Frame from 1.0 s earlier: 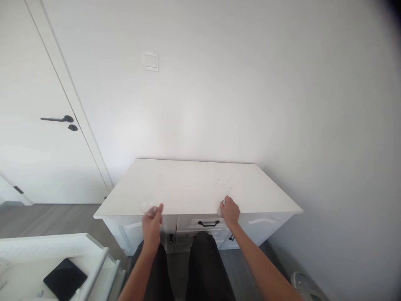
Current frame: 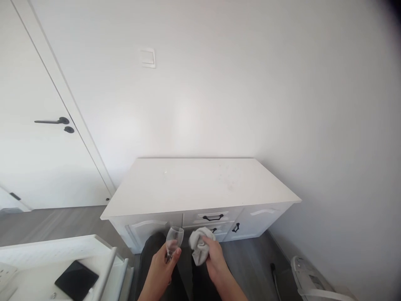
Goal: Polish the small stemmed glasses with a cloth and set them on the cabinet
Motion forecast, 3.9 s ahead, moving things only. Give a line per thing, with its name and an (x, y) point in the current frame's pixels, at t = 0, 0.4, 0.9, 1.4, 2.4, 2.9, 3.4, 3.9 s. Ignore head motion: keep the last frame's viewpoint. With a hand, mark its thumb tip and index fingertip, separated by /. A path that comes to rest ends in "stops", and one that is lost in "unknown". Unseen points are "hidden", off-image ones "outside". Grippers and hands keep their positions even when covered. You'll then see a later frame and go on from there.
small clear stemmed glass: (174, 240) (173, 254) (177, 276) (191, 258) (182, 270) (186, 255) (190, 263) (192, 257)
white polishing cloth: (200, 245) (184, 231) (191, 272) (203, 256) (202, 269) (202, 256) (210, 269) (210, 257)
left hand: (181, 247)/(179, 244) (175, 262)/(173, 251) (177, 297)/(179, 285) (174, 247)/(174, 254) (170, 234)/(167, 244) (168, 242)/(167, 252) (177, 236)/(176, 244) (175, 238)/(176, 246)
right hand: (201, 232)/(198, 232) (187, 248)/(187, 234) outside/(185, 249) (211, 252)/(206, 229) outside/(183, 288) (204, 258)/(201, 237) outside/(192, 286) (203, 282)/(199, 262)

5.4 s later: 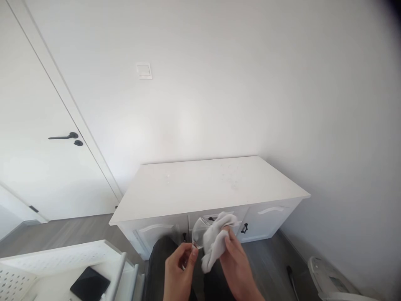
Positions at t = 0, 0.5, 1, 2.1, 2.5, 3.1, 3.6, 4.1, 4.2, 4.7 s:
small clear stemmed glass: (198, 235) (202, 246) (198, 248) (200, 247) (210, 277) (197, 238) (210, 259) (209, 260) (208, 251) (205, 247)
white polishing cloth: (217, 238) (210, 237) (219, 234) (195, 258) (204, 270) (206, 238) (219, 252) (215, 259) (213, 245) (211, 276)
left hand: (196, 248)/(196, 255) (201, 258)/(202, 269) (196, 261)/(196, 267) (189, 263)/(193, 272) (193, 273)/(193, 280) (197, 250)/(198, 262) (205, 270)/(204, 272) (207, 265)/(205, 277) (201, 259)/(202, 276) (204, 276)/(200, 280)
right hand: (232, 233)/(227, 232) (219, 240)/(217, 221) (218, 236)/(220, 240) (213, 251)/(207, 246) (208, 269)/(206, 258) (222, 236)/(212, 230) (225, 258)/(218, 247) (213, 252)/(209, 249) (228, 241)/(210, 239) (219, 286)/(206, 259)

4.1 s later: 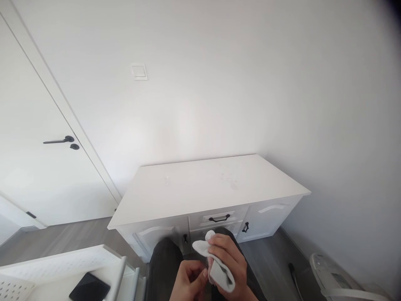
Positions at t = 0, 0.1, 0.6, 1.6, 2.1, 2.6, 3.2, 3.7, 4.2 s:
small clear stemmed glass: (209, 262) (208, 253) (205, 249) (198, 242) (205, 249) (204, 251) (212, 233) (196, 249) (195, 251)
white polishing cloth: (214, 261) (212, 247) (211, 279) (201, 248) (206, 246) (210, 245) (202, 257) (196, 289) (200, 285)
left hand: (207, 267)/(205, 280) (201, 262)/(202, 278) (204, 279)/(201, 283) (203, 255)/(204, 262) (210, 261)/(207, 272) (203, 255)/(206, 264) (188, 241)/(188, 239) (202, 251)/(204, 241) (203, 252)/(204, 248)
right hand: (213, 254)/(208, 251) (227, 242)/(209, 241) (219, 290)/(205, 262) (213, 237)/(201, 248) unknown

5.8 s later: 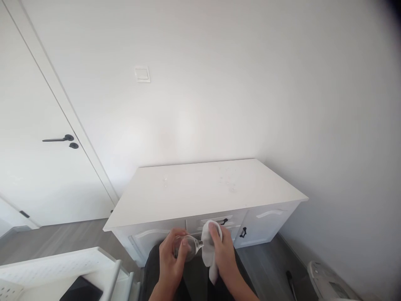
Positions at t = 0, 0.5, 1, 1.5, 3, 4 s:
small clear stemmed glass: (190, 247) (183, 253) (185, 256) (186, 255) (224, 183) (225, 182)
white polishing cloth: (211, 246) (198, 267) (200, 263) (199, 265) (221, 201) (218, 203)
left hand: (187, 238)/(188, 239) (183, 232)/(185, 247) (181, 252)/(185, 248) (183, 253)/(190, 251) (172, 219)/(173, 225) (172, 181)/(169, 181)
right hand: (210, 224)/(210, 233) (193, 280)/(192, 279) (205, 233)/(199, 238) (203, 235)/(198, 243) (221, 191)/(224, 189) (218, 195)/(221, 195)

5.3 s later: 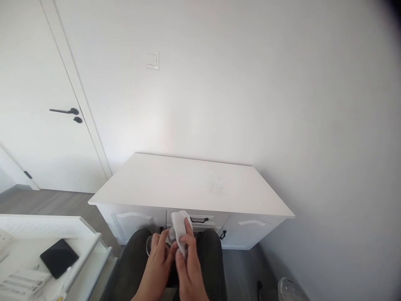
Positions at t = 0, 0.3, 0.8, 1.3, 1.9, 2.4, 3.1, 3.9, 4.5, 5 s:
small clear stemmed glass: (168, 238) (162, 240) (162, 254) (173, 238) (175, 242) (173, 245) (176, 248) (179, 262) (177, 270) (164, 289)
white polishing cloth: (181, 230) (175, 241) (176, 266) (181, 257) (187, 255) (181, 254) (189, 249) (190, 260) (195, 247) (180, 270)
left hand: (174, 239)/(173, 233) (166, 241)/(166, 235) (168, 257)/(175, 243) (159, 248)/(155, 235) (165, 239)/(170, 240) (159, 237)/(159, 249) (164, 243)/(165, 257) (168, 233)/(163, 247) (165, 239)/(167, 236) (165, 241)/(161, 255)
right hand: (185, 250)/(182, 237) (177, 274)/(183, 231) (184, 260)/(186, 230) (191, 242)/(189, 233) (194, 244)/(193, 229) (178, 258)/(184, 238) (199, 243)/(194, 234) (185, 269)/(183, 267) (212, 248)/(206, 252) (189, 300)/(180, 273)

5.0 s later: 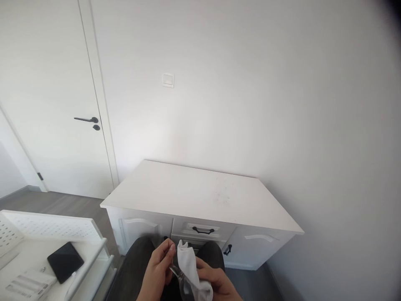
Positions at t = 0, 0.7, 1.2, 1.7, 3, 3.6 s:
small clear stemmed glass: (184, 281) (185, 283) (182, 281) (195, 268) (194, 248) (185, 242)
white polishing cloth: (193, 272) (193, 277) (193, 280) (207, 269) (199, 241) (193, 232)
left hand: (178, 244)/(172, 258) (171, 254)/(172, 268) (167, 255)/(170, 269) (184, 269)/(183, 279) (191, 260)/(182, 280) (185, 253)/(183, 272)

